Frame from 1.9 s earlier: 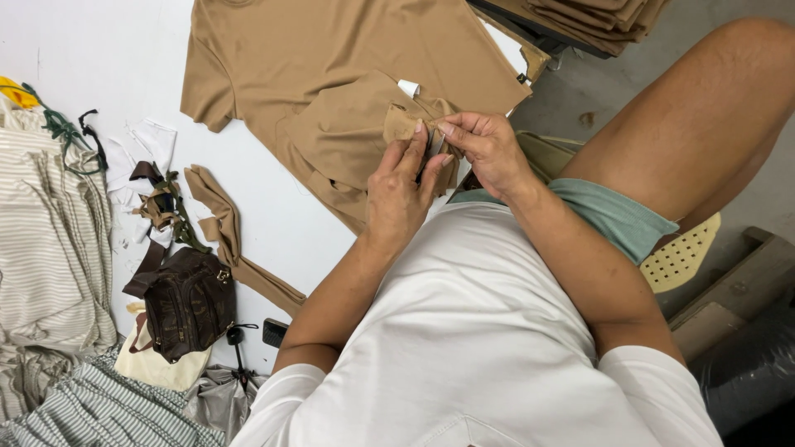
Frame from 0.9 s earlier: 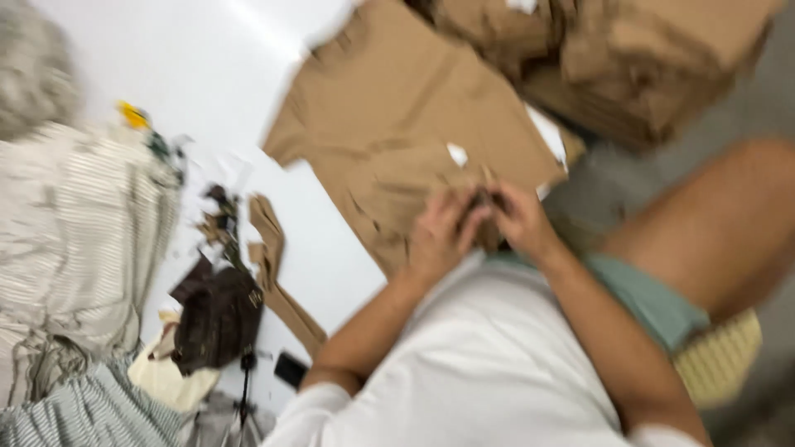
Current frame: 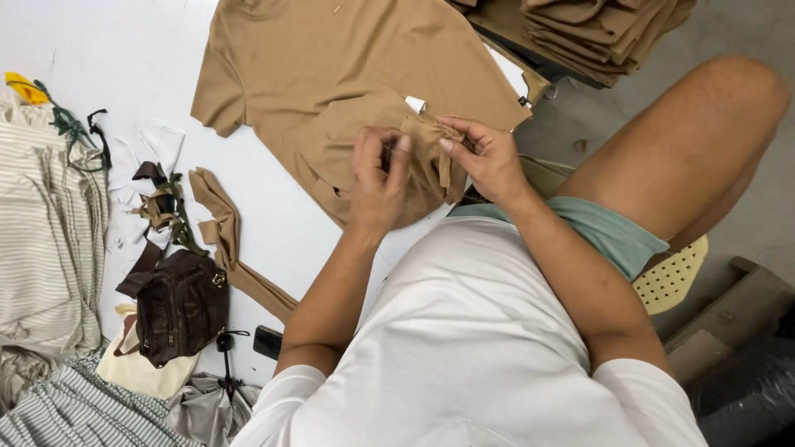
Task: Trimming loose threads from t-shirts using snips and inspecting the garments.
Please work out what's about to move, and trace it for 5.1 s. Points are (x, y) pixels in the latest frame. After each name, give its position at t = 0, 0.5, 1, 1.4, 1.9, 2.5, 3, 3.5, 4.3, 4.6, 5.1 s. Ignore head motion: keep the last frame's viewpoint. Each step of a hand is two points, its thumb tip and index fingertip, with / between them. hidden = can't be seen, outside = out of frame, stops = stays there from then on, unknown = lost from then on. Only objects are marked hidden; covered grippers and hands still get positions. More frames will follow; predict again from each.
crumpled tan t-shirt with white tag: (379, 155) (381, 148) (357, 160) (379, 172) (373, 175) (360, 166) (357, 170) (375, 166) (361, 157) stops
blue thread snips: (388, 155) (417, 148) (406, 126) (356, 128) (379, 122) (401, 117) (384, 132) hidden hidden (391, 118) (414, 110)
left hand: (405, 140)/(403, 138) (446, 146)/(434, 125) (425, 114)/(428, 127) (372, 112)/(378, 119) (404, 106)/(407, 107) (426, 133)/(428, 122) (409, 141)/(413, 132) (373, 86)/(373, 82) (449, 124)/(448, 105) (423, 112)/(392, 82) (525, 130)/(518, 131)
right hand: (443, 146)/(440, 119) (436, 154)/(445, 98) (439, 152)/(441, 93) (437, 159)/(421, 132) (436, 145)/(434, 136) (446, 123)/(445, 123) (451, 122)/(444, 132) (489, 36)/(478, 47) (449, 45)/(440, 52) (469, 44)/(456, 62) (511, 81)/(502, 121)

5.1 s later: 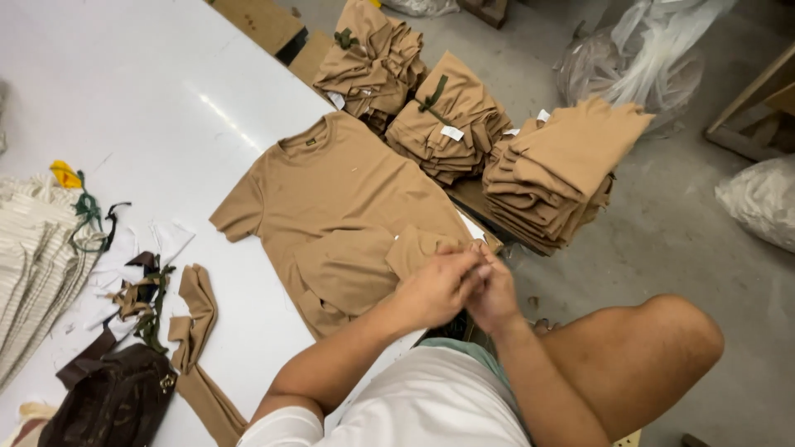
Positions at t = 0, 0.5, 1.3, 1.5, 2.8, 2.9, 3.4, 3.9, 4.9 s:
crumpled tan t-shirt with white tag: (366, 276) (374, 267) (379, 271) (385, 268) (389, 268) (385, 265) (380, 282) stops
blue thread snips: (408, 248) (426, 246) (392, 257) (372, 250) (415, 253) (393, 251) hidden hidden hidden
left hand: (487, 272)/(483, 272) (442, 243)/(451, 243) (405, 253)/(396, 252) (384, 245)/(379, 242) (427, 250)/(416, 241) (406, 246)/(394, 242) (435, 271)/(408, 259) (432, 271)/(407, 260) (430, 276)/(412, 265)
right hand: (479, 239)/(472, 264) (533, 264)/(528, 274) (453, 292)/(464, 286) (507, 266)/(496, 274) (671, 138)/(663, 141) (637, 176)/(632, 172) (471, 258)/(466, 242) (427, 245)/(434, 248) unknown

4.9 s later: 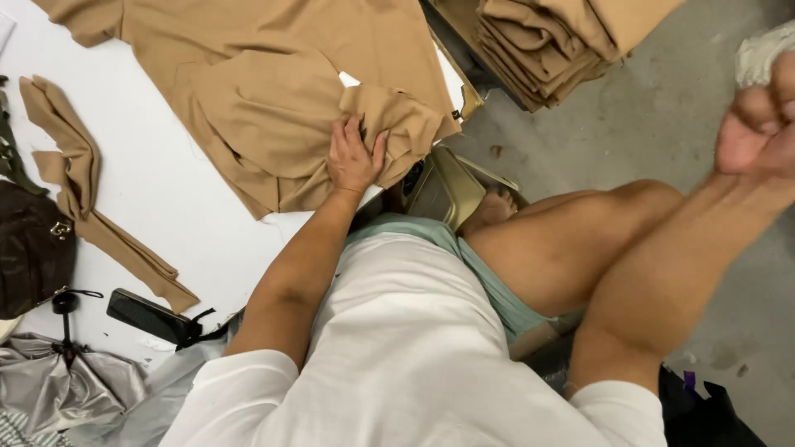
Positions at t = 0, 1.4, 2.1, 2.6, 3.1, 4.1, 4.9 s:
crumpled tan t-shirt with white tag: (311, 130) (306, 136) (308, 131) (293, 144) (301, 159) (292, 155) (291, 145)
blue thread snips: hidden hidden (358, 111) (310, 138) (287, 147) (247, 134) (289, 120)
left hand: (382, 130)/(359, 112) (384, 128)/(358, 110) (375, 105)/(371, 105) (334, 120)/(336, 117) (310, 126)/(314, 130) (275, 116)/(274, 102) (323, 116)/(304, 100)

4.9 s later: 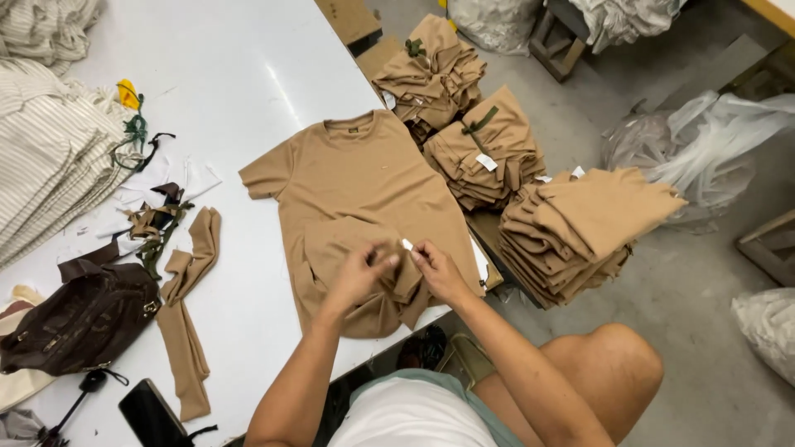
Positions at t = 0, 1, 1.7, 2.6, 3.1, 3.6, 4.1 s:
blue thread snips: (374, 257) (374, 275) (353, 267) (404, 280) (391, 274) (392, 276) (328, 271)
left hand: (397, 258)/(386, 249) (394, 270)/(384, 284) (372, 260)/(366, 277) (423, 277)/(413, 285) (402, 273)/(398, 276) (401, 277)/(406, 278) (339, 273)/(329, 265)
right hand: (413, 253)/(410, 256) (430, 251)/(428, 259) (430, 267)/(429, 268) (436, 253)/(431, 260) (478, 236)/(473, 245) (421, 278)/(419, 271) (433, 258)/(435, 268)

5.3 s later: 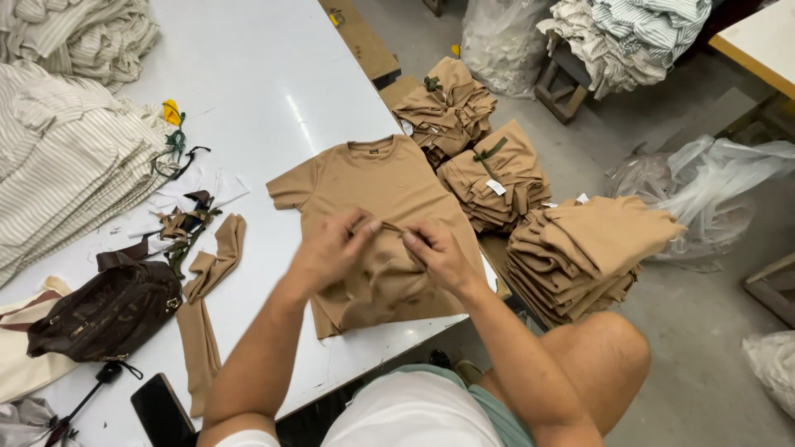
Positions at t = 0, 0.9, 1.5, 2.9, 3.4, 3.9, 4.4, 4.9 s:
crumpled tan t-shirt with white tag: (379, 273) (352, 292) (336, 263) (382, 287) (389, 268) (351, 239) (385, 265) (389, 265)
tan sleeve piece: hidden (319, 326) (340, 272) (308, 315) (219, 259) (273, 261) stops
left hand: (374, 232)/(376, 228) (352, 262)/(349, 263) (335, 220)/(343, 237) (286, 331)/(284, 326) (208, 188)/(217, 202) (331, 231)/(326, 209) (401, 246)/(399, 244) (395, 250)/(402, 254)
right hand: (404, 239)/(398, 242) (357, 263)/(369, 274) (367, 225)/(361, 230) (372, 347)/(365, 313) (415, 260)/(410, 273) (379, 200)/(367, 198) (425, 238)/(418, 243) (445, 243)/(437, 250)

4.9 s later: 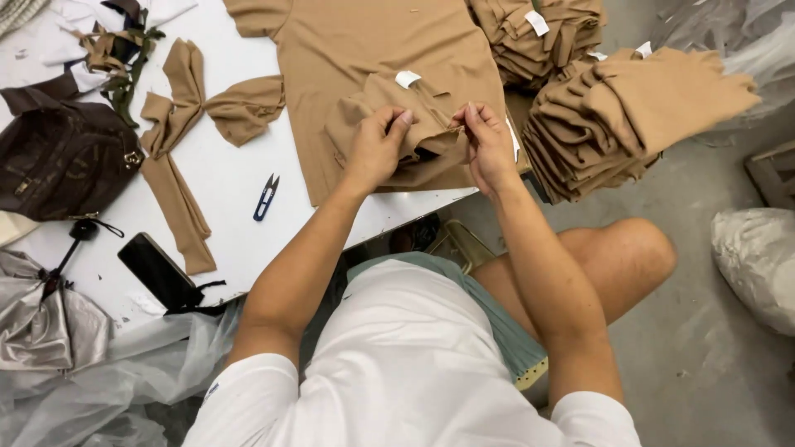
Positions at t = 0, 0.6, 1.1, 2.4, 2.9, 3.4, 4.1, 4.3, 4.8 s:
crumpled tan t-shirt with white tag: (397, 130) (408, 134) (417, 125) (392, 138) (410, 138) (400, 132) (407, 62) (421, 131) (424, 138)
tan sleeve piece: (246, 108) (246, 108) (246, 108) (254, 132) (223, 157) stops
left hand: (408, 112)/(416, 117) (408, 174)/(405, 160) (328, 98)/(328, 98) (208, 109)/(221, 114) (301, 168)/(276, 156) (381, 161)/(360, 138) (338, 66)/(306, 8) (360, 122)/(351, 114) (271, 193)/(259, 185)
right hand: (472, 106)/(461, 114) (477, 141)/(481, 128) (514, 113)/(509, 95) (412, 174)/(406, 170) (411, 182)/(403, 159) (401, 119)/(401, 116) outside (503, 73)/(498, 86) (412, 150)/(426, 145)

